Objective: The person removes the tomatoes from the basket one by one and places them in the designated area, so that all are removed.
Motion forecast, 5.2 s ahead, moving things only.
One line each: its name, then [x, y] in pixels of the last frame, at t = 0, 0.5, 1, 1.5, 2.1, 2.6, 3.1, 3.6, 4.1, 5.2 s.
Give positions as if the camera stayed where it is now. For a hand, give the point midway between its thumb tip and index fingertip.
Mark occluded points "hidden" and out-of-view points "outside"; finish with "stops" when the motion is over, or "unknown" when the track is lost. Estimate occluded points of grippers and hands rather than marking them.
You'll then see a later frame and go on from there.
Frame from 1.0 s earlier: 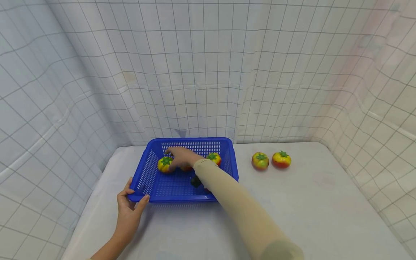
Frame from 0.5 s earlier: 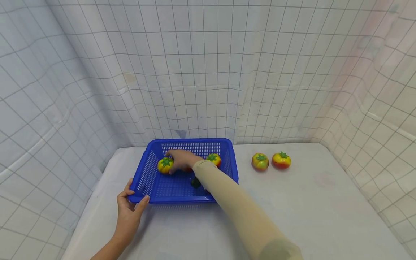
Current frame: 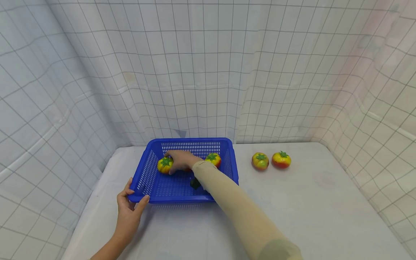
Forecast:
yellow-red tomato: [166, 165] [166, 163] [166, 157] [172, 154] [179, 153] [189, 152] [208, 144] [232, 138] [257, 138] [299, 146]
right hand: [161, 165] [160, 162] [161, 157] [165, 154] [174, 154] [184, 152] [202, 143] [225, 138] [250, 137] [293, 145]

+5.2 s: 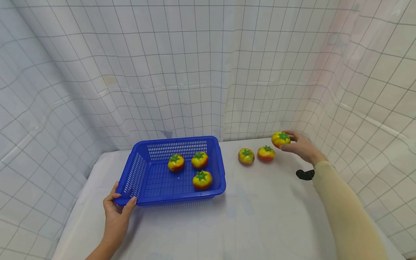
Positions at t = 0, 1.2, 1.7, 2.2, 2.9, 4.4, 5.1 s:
yellow-red tomato: [281, 139] [286, 151] stops
right hand: [275, 140] [280, 152] [281, 153] [280, 154] [280, 153] [268, 134] [233, 140]

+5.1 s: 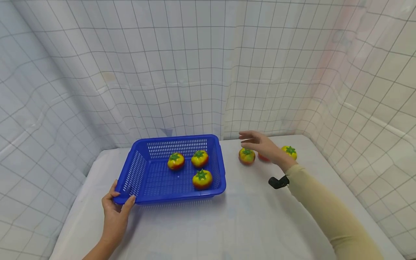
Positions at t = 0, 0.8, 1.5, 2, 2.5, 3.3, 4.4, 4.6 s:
right hand: [234, 139] [203, 152] [191, 164] [189, 171] [191, 175] [195, 177] [190, 184] [190, 184]

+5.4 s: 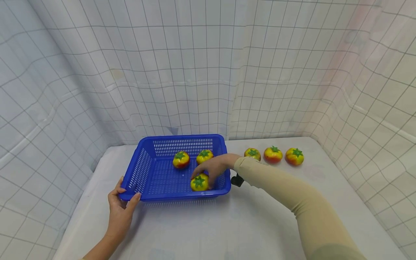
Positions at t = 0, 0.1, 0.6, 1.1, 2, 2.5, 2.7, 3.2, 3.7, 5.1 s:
yellow-red tomato: [200, 183] [199, 181] [200, 169] [207, 156] [239, 147] [248, 151] [250, 153] [255, 159] [256, 166] [257, 177]
right hand: [193, 184] [193, 181] [194, 170] [202, 156] [233, 146] [241, 150] [244, 152] [248, 159] [251, 166] [252, 177]

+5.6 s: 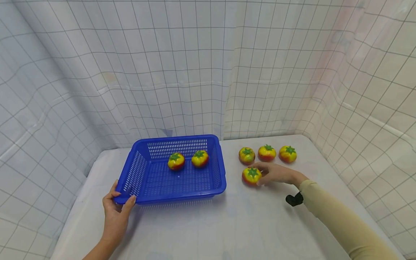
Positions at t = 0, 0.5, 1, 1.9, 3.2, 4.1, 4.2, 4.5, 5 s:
right hand: [247, 176] [247, 176] [247, 176] [247, 175] [248, 151] [204, 146] [200, 146] [186, 149] [172, 153]

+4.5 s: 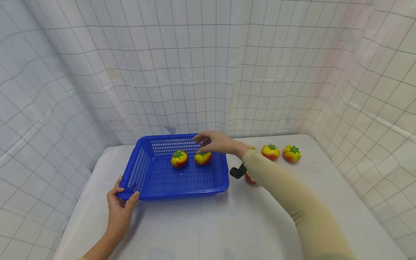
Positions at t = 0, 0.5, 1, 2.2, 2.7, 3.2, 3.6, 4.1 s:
yellow-red tomato: [179, 159] [179, 159] [179, 159] [172, 167] [167, 172] [166, 174] [166, 174] [168, 167]
right hand: [189, 147] [176, 151] [171, 153] [166, 164] [162, 170] [162, 172] [161, 172] [162, 166]

